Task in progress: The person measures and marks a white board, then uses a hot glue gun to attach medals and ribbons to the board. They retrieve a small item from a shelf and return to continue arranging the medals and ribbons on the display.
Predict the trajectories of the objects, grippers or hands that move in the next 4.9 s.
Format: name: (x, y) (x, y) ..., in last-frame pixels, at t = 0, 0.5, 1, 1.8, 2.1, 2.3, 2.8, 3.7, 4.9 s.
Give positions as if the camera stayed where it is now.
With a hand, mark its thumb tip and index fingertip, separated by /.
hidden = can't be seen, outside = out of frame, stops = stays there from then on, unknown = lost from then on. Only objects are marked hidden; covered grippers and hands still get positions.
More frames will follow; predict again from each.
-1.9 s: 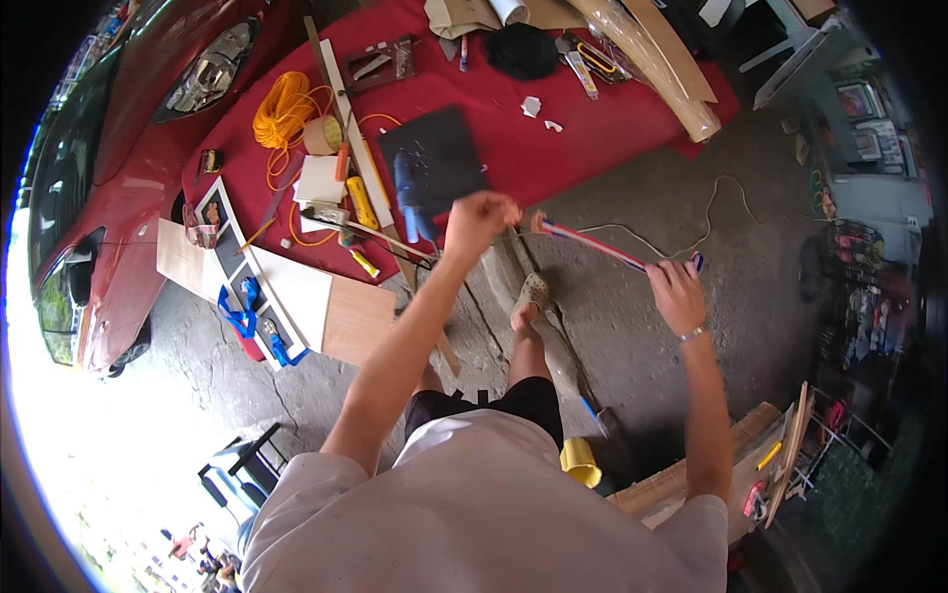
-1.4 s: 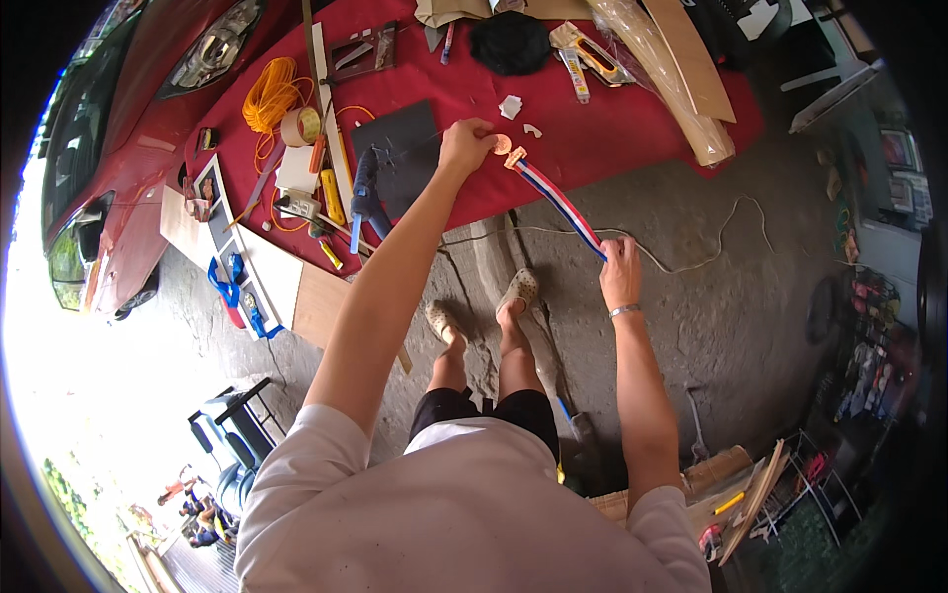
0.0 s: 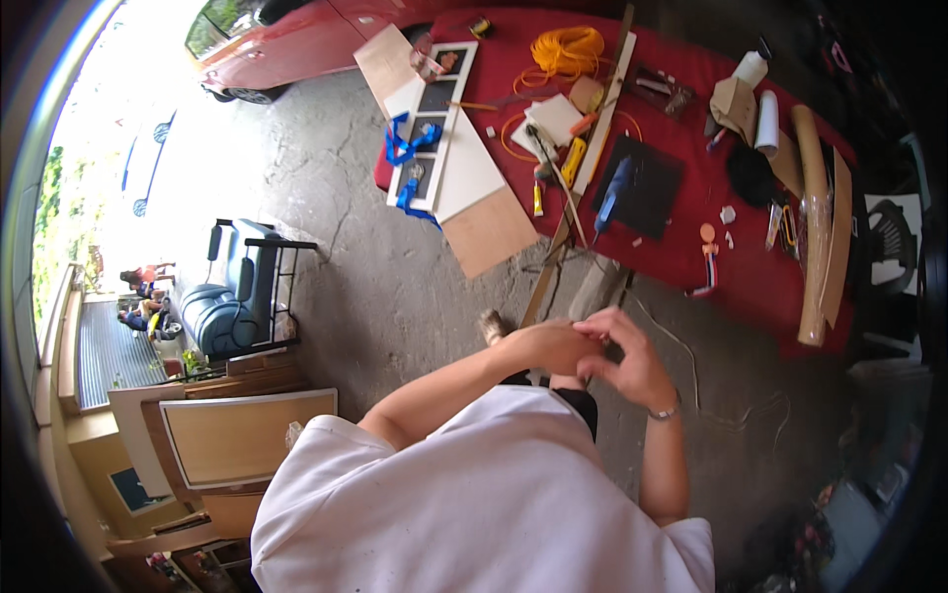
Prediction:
left hand: (599, 369)/(593, 366) (457, 337)/(453, 332) (349, 298)/(354, 276) (229, 281)/(251, 276) (193, 306)/(219, 289) (197, 330)/(213, 316) (270, 370)/(279, 371) (298, 382)/(306, 381) (266, 523)/(266, 522)
right hand: (584, 359)/(588, 335) (525, 305)/(533, 313) (591, 283)/(589, 289) (290, 264)/(287, 239) (237, 302)/(236, 296) (239, 286)/(242, 290) (254, 246)/(258, 243) (220, 339)/(222, 344) (263, 449)/(265, 447)

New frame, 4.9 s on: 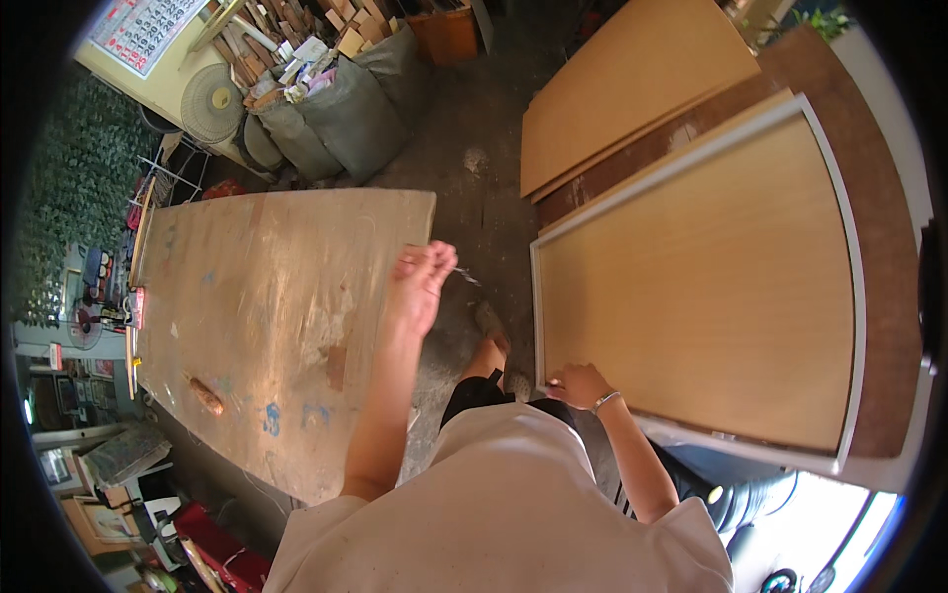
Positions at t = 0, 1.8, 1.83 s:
left hand: (426, 251)/(425, 254) outside outside
right hand: (550, 391)/(556, 384) outside outside

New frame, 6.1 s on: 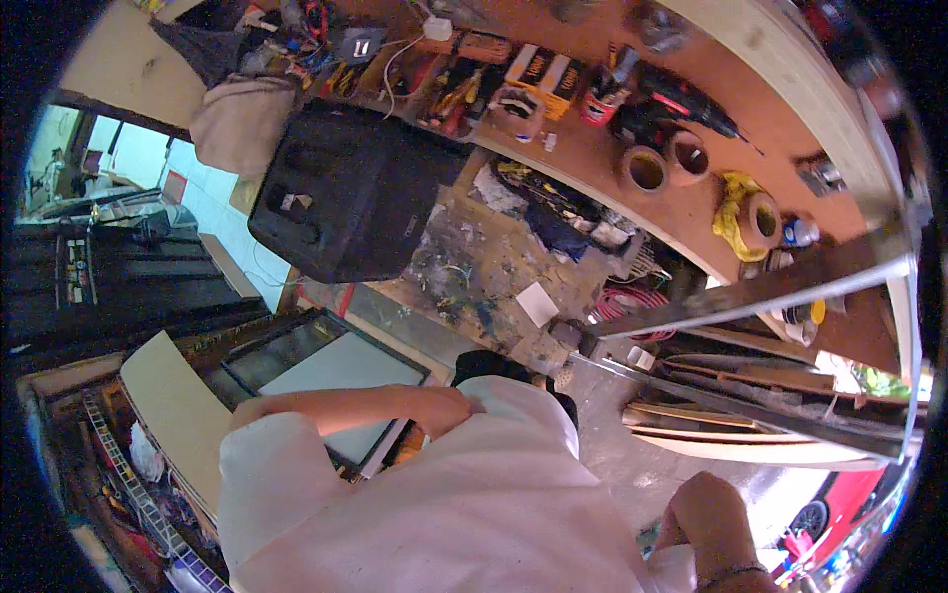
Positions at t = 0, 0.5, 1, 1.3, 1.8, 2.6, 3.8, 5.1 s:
black tool tray with hardware: (560, 199) (560, 199) (560, 199) (560, 199) (560, 199) (560, 199) (560, 206) (544, 228)
left hand: (444, 447)/(459, 433) (420, 423)/(440, 413) (409, 415)/(432, 407) (408, 413)/(429, 404) (405, 413)/(427, 400) (398, 405)/(416, 397) (541, 221)/(543, 238) (544, 286)/(534, 294)

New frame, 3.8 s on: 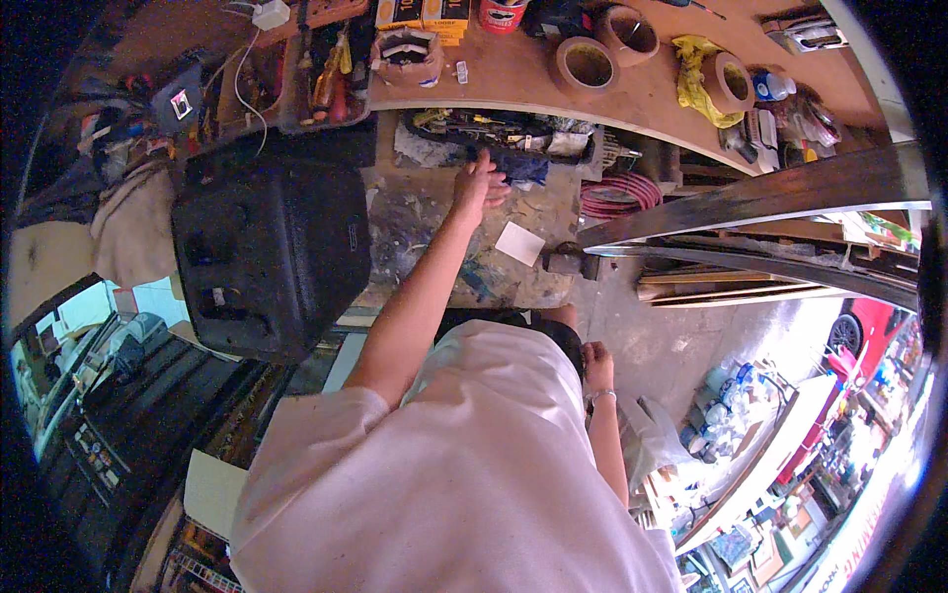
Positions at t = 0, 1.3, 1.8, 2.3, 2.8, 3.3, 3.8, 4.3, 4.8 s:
black tool tray with hardware: (501, 133) (495, 164) stops
small yellow packet: hidden hidden hidden (472, 177) (474, 177) (483, 181) (493, 185) (611, 296) (684, 374)
left hand: (485, 154)/(494, 169) (518, 222)/(510, 232) (500, 197)/(495, 189) (470, 204)/(463, 193) (473, 201)/(472, 187) (481, 190)/(478, 182) (485, 187)/(481, 182) (608, 315)/(601, 309) (677, 387)/(670, 387)
right hand: (586, 342)/(585, 345) (586, 349)/(585, 353) (585, 357)/(583, 360) (582, 356)/(580, 359) (582, 349)/(582, 353) (578, 343)/(579, 346) (579, 338)/(580, 341) (636, 311)/(634, 299) (684, 380)/(690, 378)

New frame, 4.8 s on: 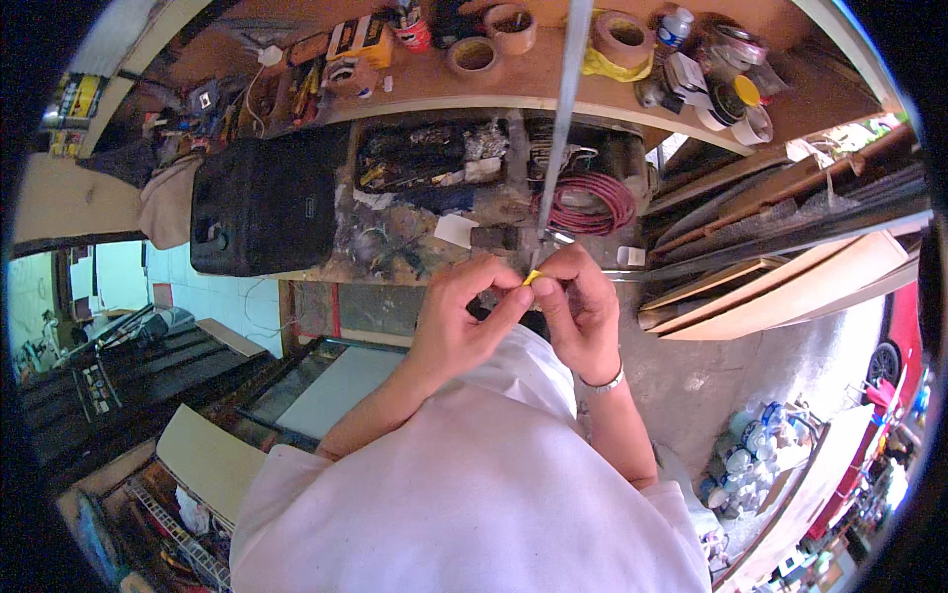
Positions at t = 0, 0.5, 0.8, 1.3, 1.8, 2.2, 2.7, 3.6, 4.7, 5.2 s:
small yellow packet: (530, 277) (594, 317) (590, 329) (576, 321) (593, 320) (580, 326) (571, 331) (465, 237) hidden hidden
left hand: (523, 294)/(515, 294) (582, 332)/(577, 326) (580, 340)/(576, 328) (568, 328)/(562, 322) (591, 333)/(583, 328) (575, 334)/(570, 326) (564, 337)/(561, 333) (463, 246)/(458, 246) (512, 309)/(518, 280) outside/(755, 534)
right hand: (529, 283)/(536, 280) (597, 327)/(602, 320) (596, 328)/(592, 338) (576, 329)/(589, 329) (592, 324)/(594, 324) (586, 337)/(593, 334) (579, 338)/(581, 335) (587, 330)/(586, 333) (686, 439)/(690, 436) unknown

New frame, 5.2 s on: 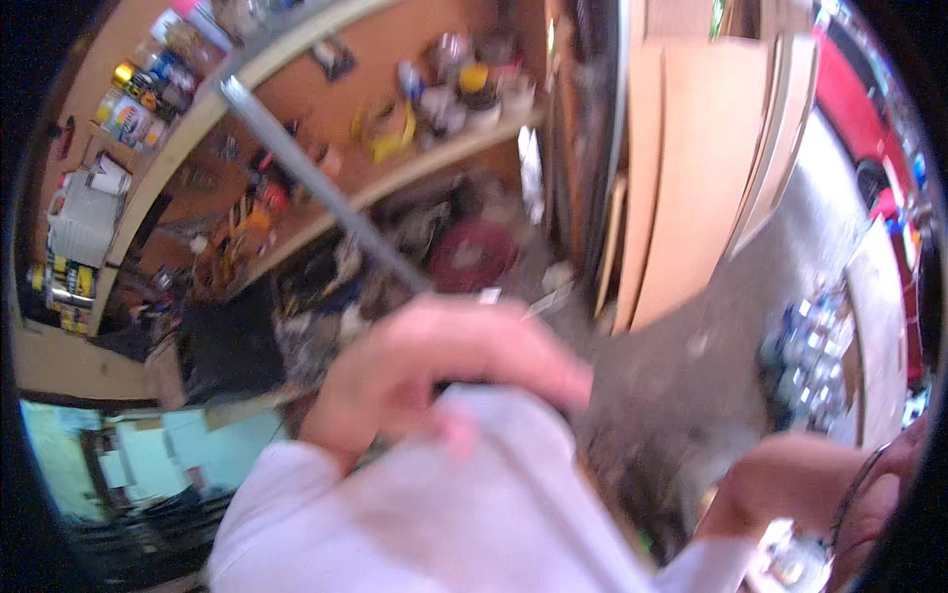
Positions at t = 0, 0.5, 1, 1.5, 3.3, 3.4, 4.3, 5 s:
left hand: (432, 475)/(552, 392) (763, 94)/(738, 112) (777, 123)/(740, 102) (726, 427)/(757, 293) unknown

